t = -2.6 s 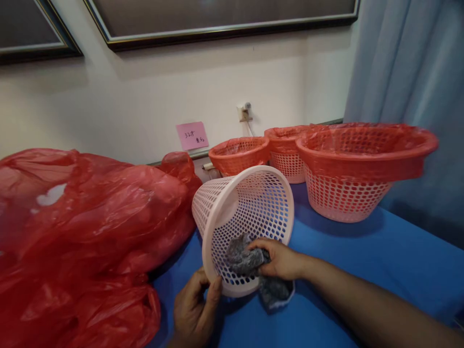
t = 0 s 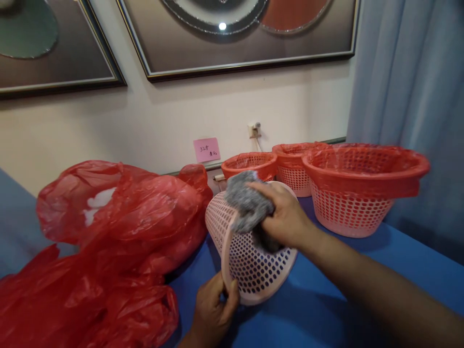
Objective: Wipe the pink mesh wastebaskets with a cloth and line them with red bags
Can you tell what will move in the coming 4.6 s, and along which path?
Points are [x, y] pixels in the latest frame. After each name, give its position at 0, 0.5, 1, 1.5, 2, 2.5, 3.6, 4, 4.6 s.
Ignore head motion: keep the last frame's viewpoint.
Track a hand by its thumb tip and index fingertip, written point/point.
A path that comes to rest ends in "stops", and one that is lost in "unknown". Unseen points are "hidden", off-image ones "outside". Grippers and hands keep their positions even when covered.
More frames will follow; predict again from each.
pink mesh wastebasket: [246, 242] [247, 239] [239, 228] [252, 224] [250, 227] [249, 231] [252, 225] [251, 231] [250, 225]
gray cleaning cloth: [250, 206] [304, 229] [291, 301] [269, 289] [229, 289] [283, 312] [262, 294] [276, 239] [266, 272]
left hand: [233, 280]/[234, 298] [237, 283]/[240, 298] [233, 280]/[238, 293] [234, 282]/[247, 288] unknown
right hand: [260, 216]/[245, 190] [301, 229]/[293, 223] [295, 303]/[285, 297] [282, 321]/[268, 303] [258, 294]/[222, 268] [299, 310]/[276, 300] [259, 285]/[248, 269] [286, 247]/[275, 234] [272, 274]/[257, 258]

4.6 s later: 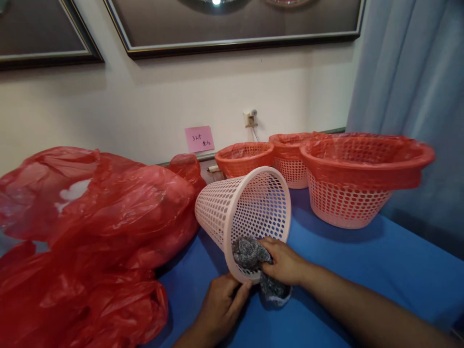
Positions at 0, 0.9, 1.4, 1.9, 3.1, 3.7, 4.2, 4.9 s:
gray cleaning cloth: [260, 265] [262, 267] [275, 231] [257, 274] [269, 235] [274, 238] [264, 269] [264, 274]
left hand: [250, 282]/[258, 286] [250, 285]/[255, 280] [238, 273]/[242, 280] [216, 264]/[220, 283] [234, 272]/[233, 288] [224, 268]/[224, 283] [258, 288]/[266, 286] [219, 269]/[223, 289]
right hand: [266, 267]/[251, 251] [264, 270]/[250, 251] [289, 236]/[275, 222] [261, 279]/[244, 258] [283, 246]/[271, 226] [282, 244]/[275, 225] [264, 269]/[253, 254] [265, 278]/[251, 261]

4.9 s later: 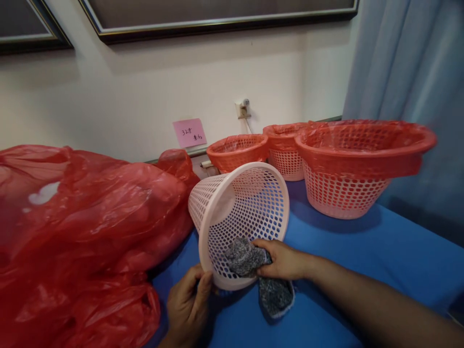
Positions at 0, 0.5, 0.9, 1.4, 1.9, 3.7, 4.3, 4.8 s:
pink mesh wastebasket: [239, 220] [242, 210] [235, 218] [241, 217] [240, 218] hidden [242, 221] [234, 210]
gray cleaning cloth: [260, 272] [267, 252] [267, 242] [261, 266] [271, 236] [181, 277] [296, 225] [233, 302]
left hand: [210, 272]/[215, 292] [253, 293]/[248, 298] [240, 283]/[245, 289] [252, 295]/[256, 282] [238, 282]/[242, 293] unknown
right hand: [260, 275]/[246, 258] [269, 252]/[259, 237] [276, 244]/[261, 228] [259, 270]/[249, 255] [281, 238]/[265, 221] [212, 298]/[185, 274] [291, 218]/[288, 218] [240, 274]/[230, 246]

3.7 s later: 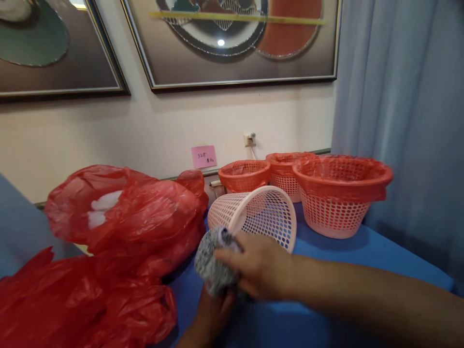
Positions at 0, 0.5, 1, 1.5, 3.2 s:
pink mesh wastebasket: hidden [249, 234] [243, 223] [245, 229] [259, 236]
gray cleaning cloth: [216, 259] [296, 238] [248, 286] [252, 312] [306, 262]
right hand: [233, 283]/[214, 263] [293, 233]/[290, 234] [251, 271]/[244, 248] [276, 302]/[255, 294] [309, 247]/[305, 237]

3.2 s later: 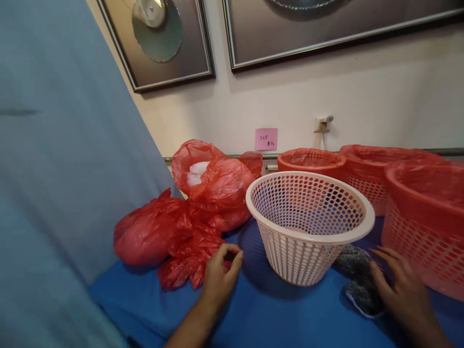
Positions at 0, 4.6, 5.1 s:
red plastic bag: [196, 251] [149, 108] [332, 183]
right hand: [370, 265]/[367, 253] [299, 160]/[295, 147] [386, 95]/[339, 137]

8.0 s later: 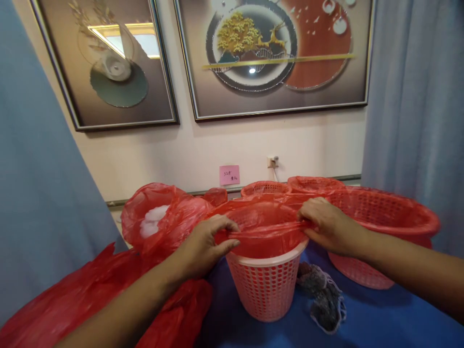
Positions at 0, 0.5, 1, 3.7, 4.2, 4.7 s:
pink mesh wastebasket: [265, 273] [265, 273] [265, 273] [262, 266] [264, 277] [266, 290]
red plastic bag: [262, 228] [264, 234] [263, 241] [263, 256] [263, 263] [264, 273]
left hand: [237, 240]/[237, 239] [229, 275]/[239, 275] [223, 283]/[235, 284] [239, 218]/[236, 228] unknown
right hand: [304, 224]/[302, 228] [317, 250]/[305, 250] [317, 260]/[307, 261] [274, 212]/[276, 218] unknown

